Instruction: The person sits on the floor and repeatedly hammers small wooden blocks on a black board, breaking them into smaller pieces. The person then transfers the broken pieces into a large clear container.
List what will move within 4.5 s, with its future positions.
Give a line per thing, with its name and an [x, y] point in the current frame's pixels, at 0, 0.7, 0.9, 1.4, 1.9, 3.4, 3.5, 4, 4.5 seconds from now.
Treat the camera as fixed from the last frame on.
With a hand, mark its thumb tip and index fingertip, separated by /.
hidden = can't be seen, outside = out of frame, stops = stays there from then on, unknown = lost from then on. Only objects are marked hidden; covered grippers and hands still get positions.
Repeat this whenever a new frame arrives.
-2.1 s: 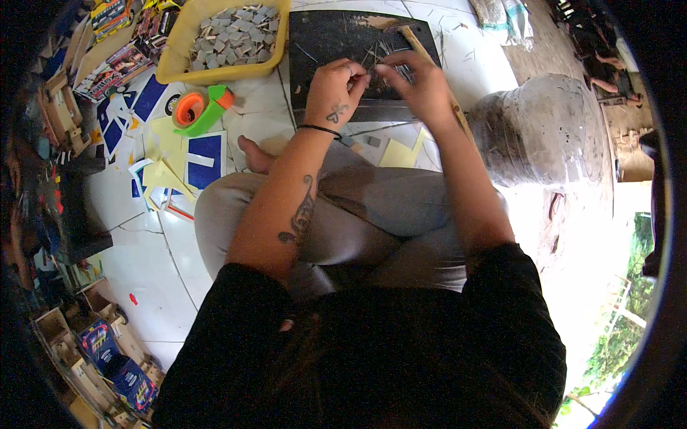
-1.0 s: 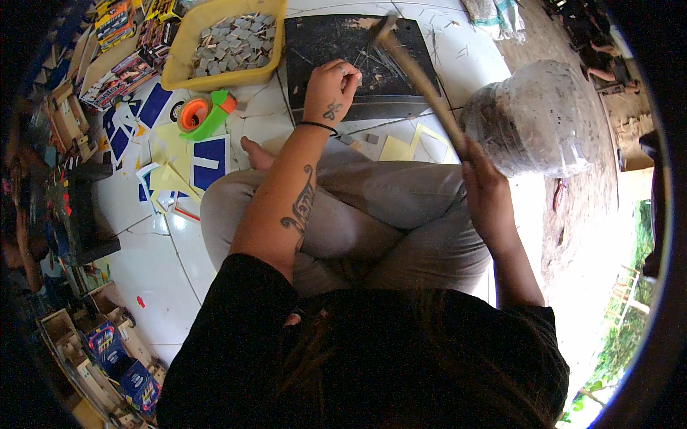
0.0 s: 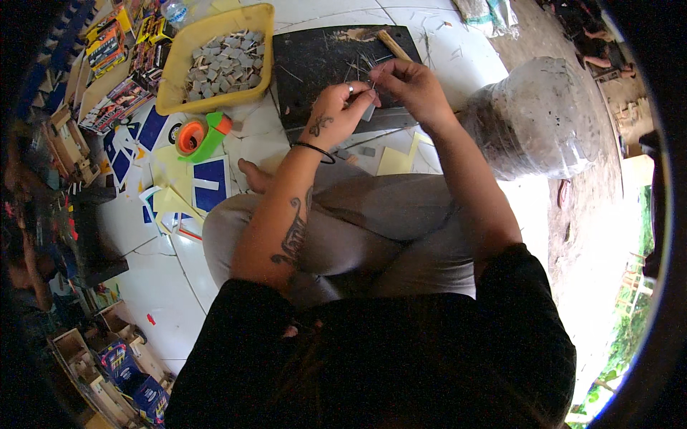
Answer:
hammer with wooden handle: [406, 58] [406, 58] [406, 58] [406, 58] [406, 58] [406, 58] [406, 58] [406, 58] [446, 85]
small grey wooden block: [368, 110] hidden hidden hidden [357, 91] [357, 95] [357, 95] [360, 93] hidden
thin metal nail: [374, 86] [378, 81] [379, 81] [381, 83] [376, 72] [365, 88] [365, 88] [362, 84] [350, 71]
left hand: [371, 91]/[374, 101] [374, 85]/[382, 104] [375, 86]/[380, 105] [373, 90]/[376, 106] [355, 96]/[359, 85] [355, 101]/[352, 93] [356, 101]/[351, 91] [359, 93]/[356, 89] [358, 89]/[355, 89]
right hand: [376, 77]/[376, 75] [385, 72]/[380, 76] [385, 73]/[381, 79] [385, 75]/[379, 83] [382, 70]/[380, 70] [368, 83]/[370, 75] [368, 82]/[369, 76] [373, 84]/[377, 74] [462, 129]/[461, 103]

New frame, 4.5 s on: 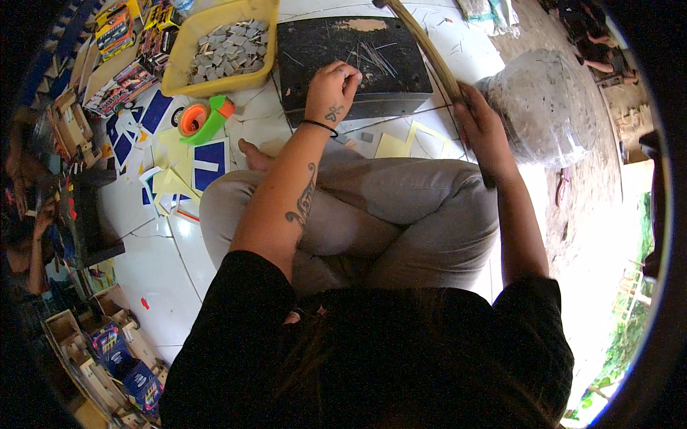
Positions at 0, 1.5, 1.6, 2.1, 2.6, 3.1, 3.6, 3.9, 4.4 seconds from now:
hammer with wooden handle: [440, 66] [405, 65] [398, 49] stops
small grey wooden block: hidden [349, 99] [350, 99] hidden hidden hidden hidden hidden [361, 86]
thin metal nail: [350, 58] [347, 67] [347, 68] [357, 73] [368, 78] [372, 77] [374, 77] [381, 73] [377, 65]
left hand: [357, 75]/[354, 74] [349, 77]/[352, 81] [351, 80]/[354, 85] [354, 80]/[351, 83] [363, 88]/[361, 89] [371, 85]/[370, 91] [370, 82]/[370, 94] [373, 81]/[374, 100] [367, 88]/[367, 83]
right hand: [458, 114]/[456, 89] [415, 99]/[417, 68] [410, 94]/[410, 61] [364, 79]/[366, 35] [372, 75]/[370, 69] [378, 70]/[373, 72] [380, 71]/[378, 74] [386, 68]/[382, 80] [382, 67]/[385, 68]

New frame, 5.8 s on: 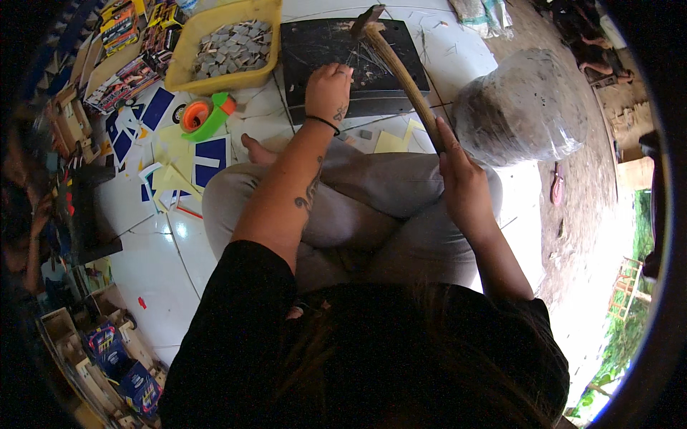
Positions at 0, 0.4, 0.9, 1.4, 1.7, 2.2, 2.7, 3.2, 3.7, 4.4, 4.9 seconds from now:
hammer with wooden handle: [412, 90] [409, 94] [415, 88] [429, 97] [413, 105] [389, 118] [402, 110] [384, 112] [399, 100] [395, 93] [378, 99]
thin metal nail: [350, 59] [348, 59] [349, 59] [344, 67] [341, 72] [336, 80] [344, 77] [341, 76] [337, 76] [344, 57] [331, 58]
left hand: [351, 73]/[344, 76] [351, 75]/[345, 77] [350, 75]/[343, 77] [336, 73]/[323, 76] [324, 88]/[321, 79] [324, 87]/[324, 86] [325, 85]/[325, 80] [322, 84]/[322, 80] [323, 81]/[324, 71] [339, 65]/[328, 71] [335, 67]/[323, 76]
right hand: [440, 156]/[437, 118] [438, 160]/[437, 123] [440, 163]/[438, 127] [447, 158]/[450, 126] [432, 164]/[435, 134] [418, 172]/[413, 136] [427, 171]/[426, 136] [413, 163]/[408, 127] [422, 157]/[423, 125] [427, 157]/[427, 123] [422, 166]/[416, 124]

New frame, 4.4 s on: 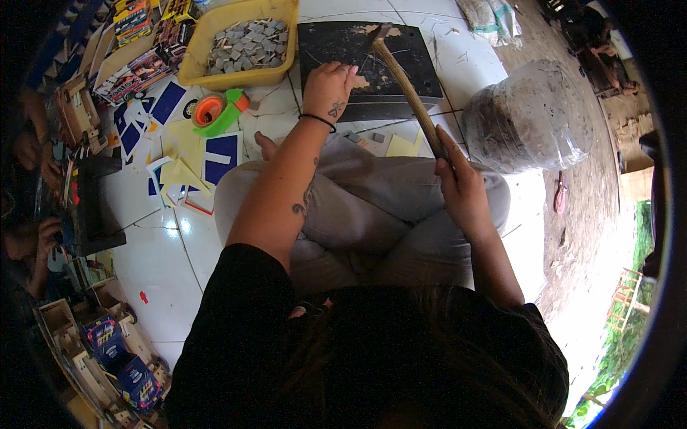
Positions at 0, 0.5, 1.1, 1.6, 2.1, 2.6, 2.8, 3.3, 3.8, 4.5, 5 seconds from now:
hammer with wooden handle: [413, 99] [398, 104] [420, 82] [423, 63] [438, 86] [428, 86] [418, 78] stops
large clear plastic container of wood pieces: [527, 116] [527, 116] [527, 116] [527, 116] [529, 115] [534, 119] [534, 119] [529, 119] [542, 148] [540, 187] [544, 178]
left hand: [356, 68]/[344, 73] [351, 70]/[339, 77] [348, 67]/[338, 76] [235, 44]/[235, 40] [196, 68]/[186, 67] [330, 177]/[328, 145] [335, 185]/[334, 155] [330, 185]/[331, 156] [450, 208]/[487, 178] [526, 228]/[521, 224] [516, 224]/[527, 217]
right hand: [441, 162]/[441, 129] [435, 171]/[432, 129] [445, 150]/[445, 116] [439, 101]/[444, 83] [515, 119]/[542, 100] [441, 139]/[449, 134] [416, 120]/[425, 121] [550, 109]/[571, 109] [519, 196]/[531, 198] [517, 248]/[519, 246] [526, 164]/[526, 153]

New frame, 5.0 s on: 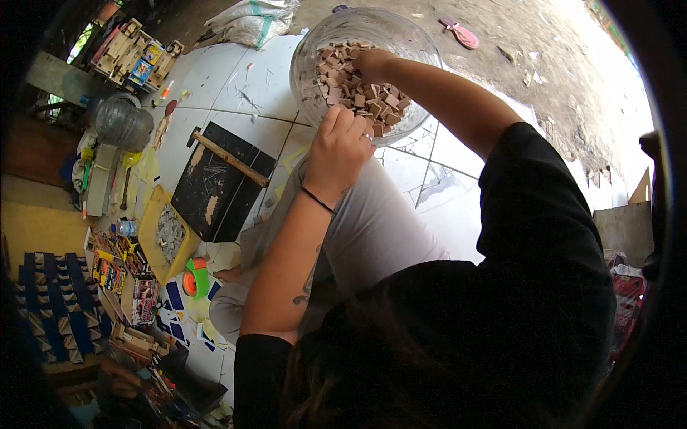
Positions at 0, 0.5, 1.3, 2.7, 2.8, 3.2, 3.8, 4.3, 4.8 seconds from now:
large clear plastic container of wood pieces: [367, 77] [381, 85] [388, 90] [384, 89] [383, 89] [380, 92] [373, 89] [363, 82] [371, 85]
left hand: [371, 150]/[364, 137] [373, 152]/[370, 143] [371, 159]/[371, 148] [371, 160]/[370, 148] [370, 160]/[369, 147] [373, 161]/[368, 151] [370, 159]/[363, 147] [372, 152]/[360, 141] [374, 153]/[367, 142]
right hand: [368, 77]/[362, 70] [357, 52]/[362, 62] [360, 73]/[370, 73] [389, 105]/[389, 96] [392, 129]/[398, 117] [378, 65]/[372, 62] [360, 104]/[341, 104] [339, 84]/[338, 77] [374, 98]/[373, 84]

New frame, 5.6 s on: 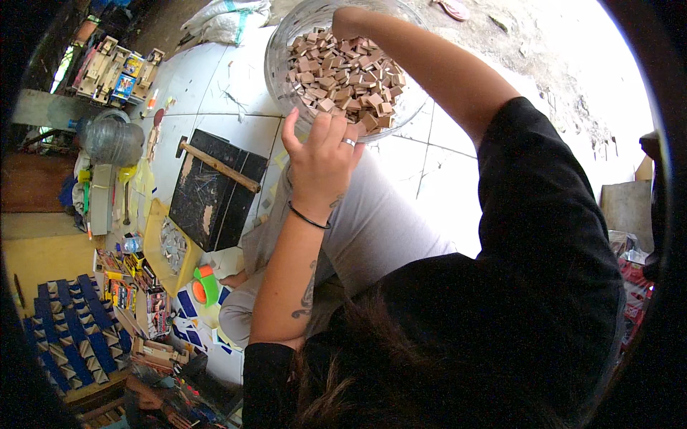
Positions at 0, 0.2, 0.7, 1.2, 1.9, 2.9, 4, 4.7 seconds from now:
large clear plastic container of wood pieces: [348, 71] [348, 70] [347, 66] [361, 74] [364, 77] [359, 69] [347, 66] [353, 70]
left hand: [363, 147]/[350, 136] [363, 146]/[350, 137] [363, 145]/[351, 139] [361, 151]/[360, 143] [365, 154]/[362, 144] [360, 150]/[355, 144] [365, 148]/[357, 140] [359, 153]/[356, 150]
right hand: [325, 49]/[336, 41] [333, 66]/[339, 55] [333, 65]/[333, 60] [346, 38]/[344, 34] [354, 55]/[360, 47] [328, 62]/[329, 58] [331, 72]/[329, 66] [340, 52]/[340, 47]

